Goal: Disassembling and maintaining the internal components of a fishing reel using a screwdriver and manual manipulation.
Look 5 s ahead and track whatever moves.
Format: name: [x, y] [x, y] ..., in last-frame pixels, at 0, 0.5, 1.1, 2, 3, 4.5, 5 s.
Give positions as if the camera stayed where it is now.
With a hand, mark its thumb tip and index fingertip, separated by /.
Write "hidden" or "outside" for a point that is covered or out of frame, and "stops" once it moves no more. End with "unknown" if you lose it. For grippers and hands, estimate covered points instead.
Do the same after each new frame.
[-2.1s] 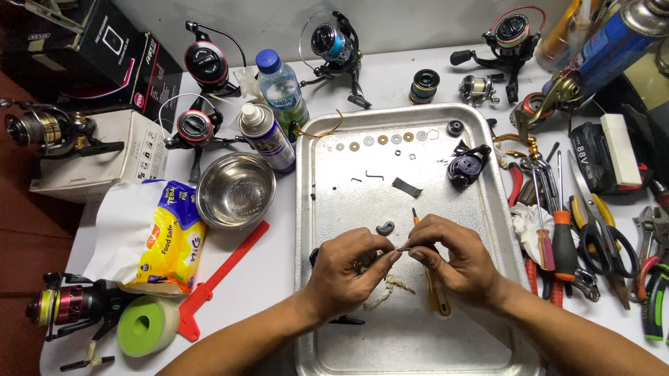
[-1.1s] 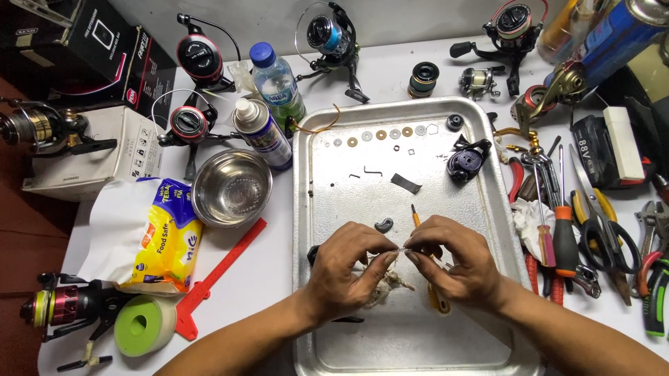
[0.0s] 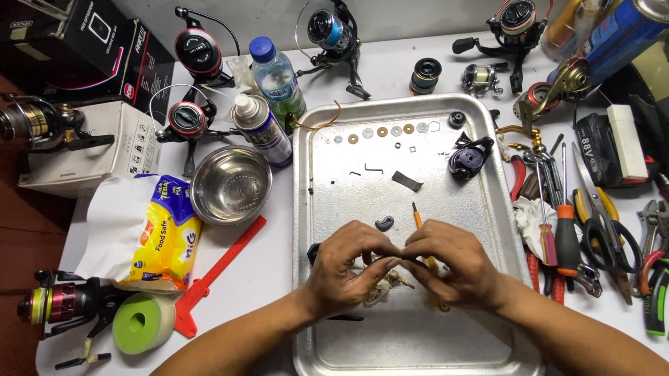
small metal pin: [401, 258] [381, 217] [387, 197] hidden [395, 241] hidden [404, 235]
dark sandpaper strip: [407, 181] [407, 181] [411, 187] [404, 234] [403, 237] [417, 240] hidden
left hand: [398, 263]/[396, 253] [375, 211]/[373, 203] [385, 202]/[382, 187] [391, 271]/[408, 265] [394, 251]/[396, 228] [400, 263]/[407, 237] [386, 255]/[397, 218]
right hand: [400, 264]/[402, 254] [439, 208]/[435, 194] [416, 191]/[417, 184] [401, 231]/[408, 246] [408, 245]/[403, 223] [405, 246]/[401, 235] [413, 241]/[409, 232]

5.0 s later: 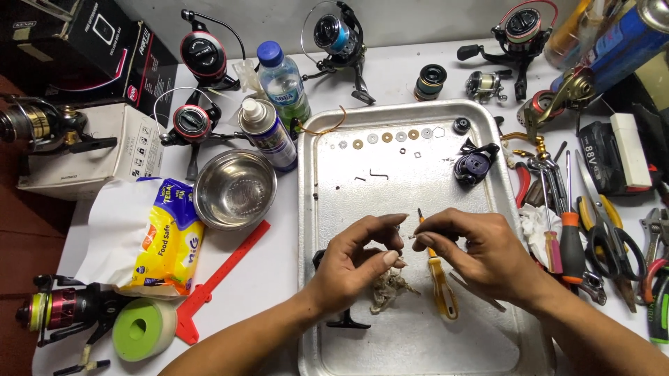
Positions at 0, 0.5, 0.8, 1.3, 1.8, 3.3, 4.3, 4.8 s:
small metal pin: [411, 237] [406, 242] [407, 245] hidden hidden hidden [398, 247] [398, 247]
left hand: [394, 257]/[404, 220] [396, 254]/[410, 236] [396, 258]/[410, 238] [391, 253]/[400, 227] [396, 256]/[403, 237] [391, 245]/[396, 238] [393, 249]/[394, 247] [394, 247]/[393, 248]
right hand: [420, 242]/[416, 234] [415, 248]/[413, 237] [412, 254]/[414, 242] [414, 248]/[412, 239] [413, 250]/[411, 240] [403, 248]/[405, 248] [403, 246]/[402, 247] [403, 249]/[399, 248]

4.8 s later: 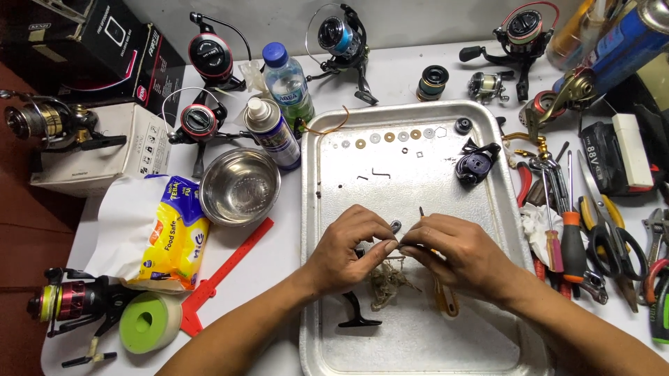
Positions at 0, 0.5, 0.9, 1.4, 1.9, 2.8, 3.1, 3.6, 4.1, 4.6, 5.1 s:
right hand: [404, 246]/[400, 245] [407, 238]/[402, 239] [405, 243]/[401, 244] [404, 250]/[405, 251] [404, 248]/[405, 252] [404, 246]/[406, 252] [406, 241]/[406, 251] [423, 224]/[411, 231] [409, 244]/[404, 247] [411, 246]/[407, 253] [410, 247]/[409, 257]

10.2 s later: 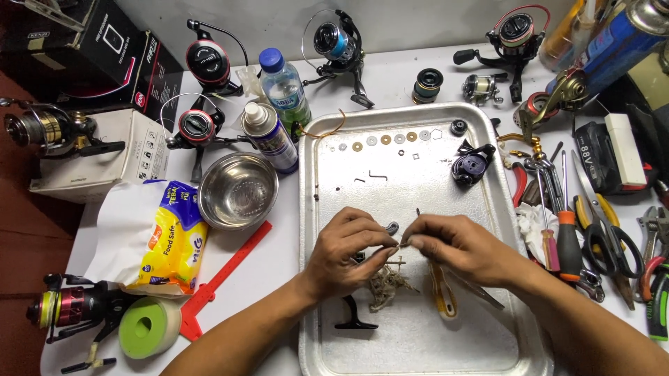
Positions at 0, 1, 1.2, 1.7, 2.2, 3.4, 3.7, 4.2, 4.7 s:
dark sandpaper strip: [406, 242] [417, 269] [419, 268] [415, 269] [414, 235] [416, 271] stops
left hand: [393, 247]/[393, 245] [397, 252]/[399, 254] [396, 251]/[398, 253] [396, 250]/[398, 252] [390, 242]/[390, 240] [399, 257]/[401, 257] stops
right hand: [412, 239]/[404, 249] [405, 253]/[406, 266] [404, 255]/[409, 266] [405, 254]/[406, 267] [421, 240]/[403, 229] [407, 261]/[408, 269] [407, 259]/[408, 269] [406, 255]/[405, 267] [402, 255]/[406, 267]

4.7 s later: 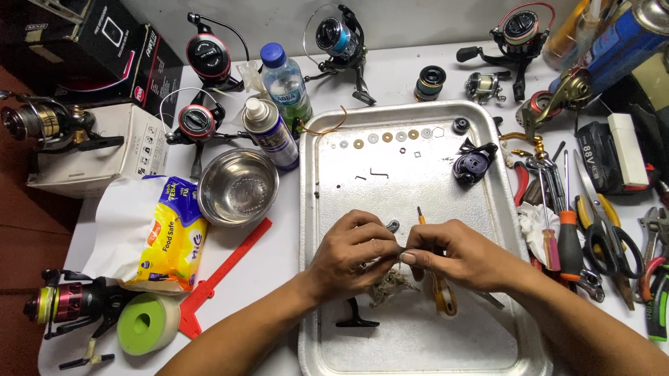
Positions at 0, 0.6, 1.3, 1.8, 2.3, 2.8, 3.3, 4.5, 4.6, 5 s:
dark sandpaper strip: [415, 268] [415, 270] [412, 271] [416, 248] [421, 271] [413, 226] [414, 265] [414, 255] [414, 253] [411, 228]
left hand: [398, 253]/[400, 253] [399, 254]/[403, 254] [398, 253]/[402, 252] [396, 248]/[396, 247] [399, 255]/[401, 255] [395, 247]/[398, 245] [396, 251]/[398, 249] [397, 249]/[395, 241] stops
right hand: [403, 255]/[408, 267] [405, 257]/[410, 270] [406, 256]/[407, 268] [415, 252]/[418, 263] [407, 257]/[408, 268] [425, 224]/[410, 233] [407, 255]/[404, 258] [410, 240]/[404, 248] [409, 237]/[402, 245] [416, 233]/[407, 236]

